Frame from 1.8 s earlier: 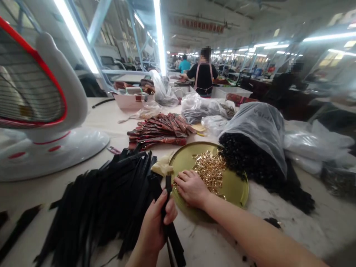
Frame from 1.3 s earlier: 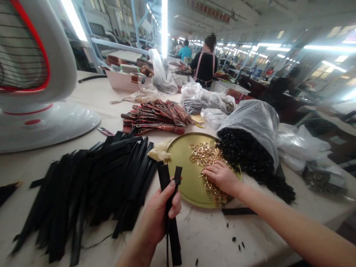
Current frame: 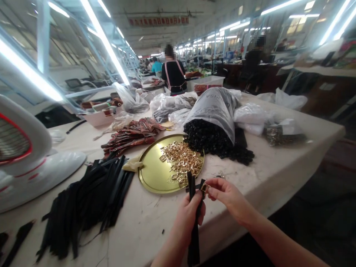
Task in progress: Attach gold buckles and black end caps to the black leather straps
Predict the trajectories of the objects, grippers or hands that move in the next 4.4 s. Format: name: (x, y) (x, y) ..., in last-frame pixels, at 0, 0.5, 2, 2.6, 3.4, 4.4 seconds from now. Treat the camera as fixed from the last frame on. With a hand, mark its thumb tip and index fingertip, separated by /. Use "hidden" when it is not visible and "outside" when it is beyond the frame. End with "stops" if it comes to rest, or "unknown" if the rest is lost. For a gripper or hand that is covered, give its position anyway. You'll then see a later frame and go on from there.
bunch of black leather straps: (194, 219) (201, 220) (194, 228) (197, 234) (199, 233) (197, 237)
black leather strap: (199, 204) (205, 206) (202, 217) (205, 224) stops
gold buckle: (205, 188) (212, 190) (207, 204) (211, 206) (211, 208) (211, 210)
left hand: (202, 189)/(203, 200) (208, 192)/(209, 208) (208, 208)/(208, 210) (209, 211)/(212, 212) (211, 207)/(213, 211) (215, 217)/(214, 219)
right hand: (208, 190)/(206, 185) (214, 190)/(214, 190) (210, 196)/(210, 198) (211, 203)/(212, 203) (213, 200)/(212, 204) (211, 203)/(212, 209)

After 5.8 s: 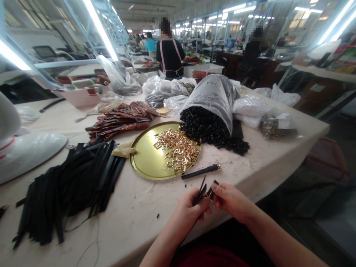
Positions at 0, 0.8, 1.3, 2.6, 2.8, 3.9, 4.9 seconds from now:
bunch of black leather straps: (197, 199) (201, 200) (198, 195) (201, 196) (201, 196) (199, 211) (200, 194)
gold buckle: (210, 193) (213, 200) (211, 193) (211, 194) (211, 195) (209, 190) (209, 192)
left hand: (212, 199)/(212, 201) (210, 206)/(207, 205) (215, 195)/(211, 196) unknown
right hand: (212, 185)/(209, 195) (213, 189)/(213, 197) (210, 183)/(208, 191) (211, 196)/(210, 195) (212, 193)/(212, 193) (213, 188)/(213, 193) (217, 199)/(212, 197)

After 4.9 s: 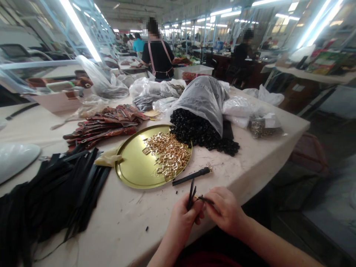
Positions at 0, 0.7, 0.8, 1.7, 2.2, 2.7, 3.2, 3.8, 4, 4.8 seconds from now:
bunch of black leather straps: (190, 202) (190, 192) (189, 193) hidden hidden hidden (204, 222) (199, 214) (199, 213) (201, 221)
black leather strap: (202, 200) (198, 192) (198, 191) hidden hidden (215, 229) (216, 242) (211, 221) (209, 217) (210, 228)
left hand: (203, 201)/(198, 207) (202, 188)/(199, 189) (201, 187)/(199, 188) unknown
right hand: (207, 207)/(203, 204) (224, 150)/(225, 149) (228, 149)/(226, 151) (200, 185)/(199, 172) unknown

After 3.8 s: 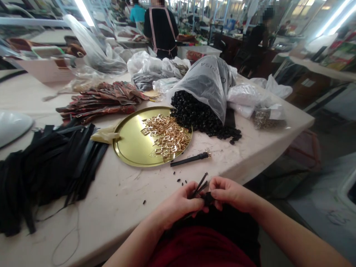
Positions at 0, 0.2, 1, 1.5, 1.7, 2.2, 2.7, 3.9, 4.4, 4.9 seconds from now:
bunch of black leather straps: (195, 193) (195, 192) (197, 199) (201, 205) (202, 205) (199, 199) (195, 195) hidden (146, 161) (154, 168)
black leather strap: (207, 199) (205, 196) (206, 205) (211, 211) (210, 210) (206, 201) (202, 201) (184, 163) stops
left hand: (205, 204)/(206, 195) (202, 203)/(201, 197) (205, 209)/(207, 210) (209, 214)/(208, 218) (208, 212)/(208, 217) (205, 203)/(206, 210) (206, 202)/(207, 206) unknown
right hand: (212, 195)/(215, 193) (210, 192)/(213, 191) (209, 203)/(214, 199) (215, 212)/(212, 206) (213, 213)/(210, 211) (210, 203)/(208, 200) (205, 200)/(201, 193) (194, 159)/(194, 150) (183, 140)/(181, 140) (186, 127)/(185, 127)

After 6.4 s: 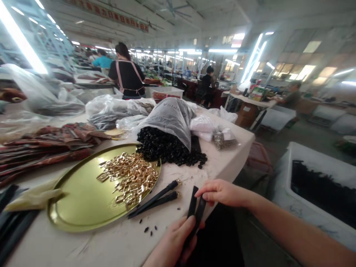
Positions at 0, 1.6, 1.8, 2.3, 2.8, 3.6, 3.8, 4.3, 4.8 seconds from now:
bunch of black leather straps: (191, 222) (171, 208) (173, 202) (173, 207) (144, 236) (128, 213) (133, 220) (140, 236) (153, 251)
gold buckle: hidden hidden hidden hidden (154, 173) (146, 181) (150, 193) (167, 204) (176, 219)
small black end cap: hidden hidden (200, 165) (193, 176) hidden hidden hidden hidden hidden
left hand: (198, 214)/(204, 225) (182, 201)/(179, 200) (180, 194)/(178, 194) (183, 190)/(184, 196) (153, 212)/(157, 218) (142, 186)/(139, 197) (151, 191)/(146, 201) (167, 206)/(161, 214) (179, 217)/(173, 226)
right hand: (205, 199)/(198, 199) (198, 179)/(197, 177) (200, 167)/(200, 164) (194, 178)/(192, 173) (159, 176)/(155, 177) (145, 179)/(146, 181) (149, 194)/(151, 197) (171, 224)/(162, 199) (179, 227)/(176, 218)

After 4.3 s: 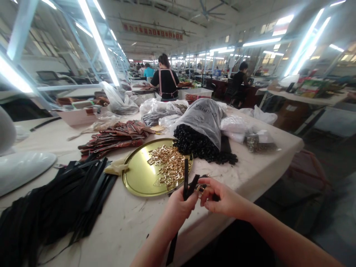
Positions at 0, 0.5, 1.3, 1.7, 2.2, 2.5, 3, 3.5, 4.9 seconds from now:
bunch of black leather straps: (181, 208) (191, 222) (188, 212) (187, 213) (190, 220) (201, 210) (194, 211) (195, 208) (195, 212)
gold buckle: (201, 189) (209, 204) (207, 198) (205, 201) (209, 192) (211, 187) (206, 198) (203, 192) (206, 201)
left hand: (202, 191)/(197, 196) (212, 202)/(206, 209) (205, 194)/(202, 202) (205, 198)/(202, 206) (210, 206)/(205, 211) (210, 202)/(208, 203) (210, 203)/(210, 204) (206, 195)/(205, 197) (209, 208)/(208, 208)
right hand: (205, 206)/(197, 184) (212, 211)/(208, 203) (214, 207)/(201, 192) (212, 208)/(200, 195) (210, 210)/(209, 205) (217, 187)/(216, 184) (208, 196)/(207, 195) (205, 189)/(203, 192) (209, 200)/(209, 204)

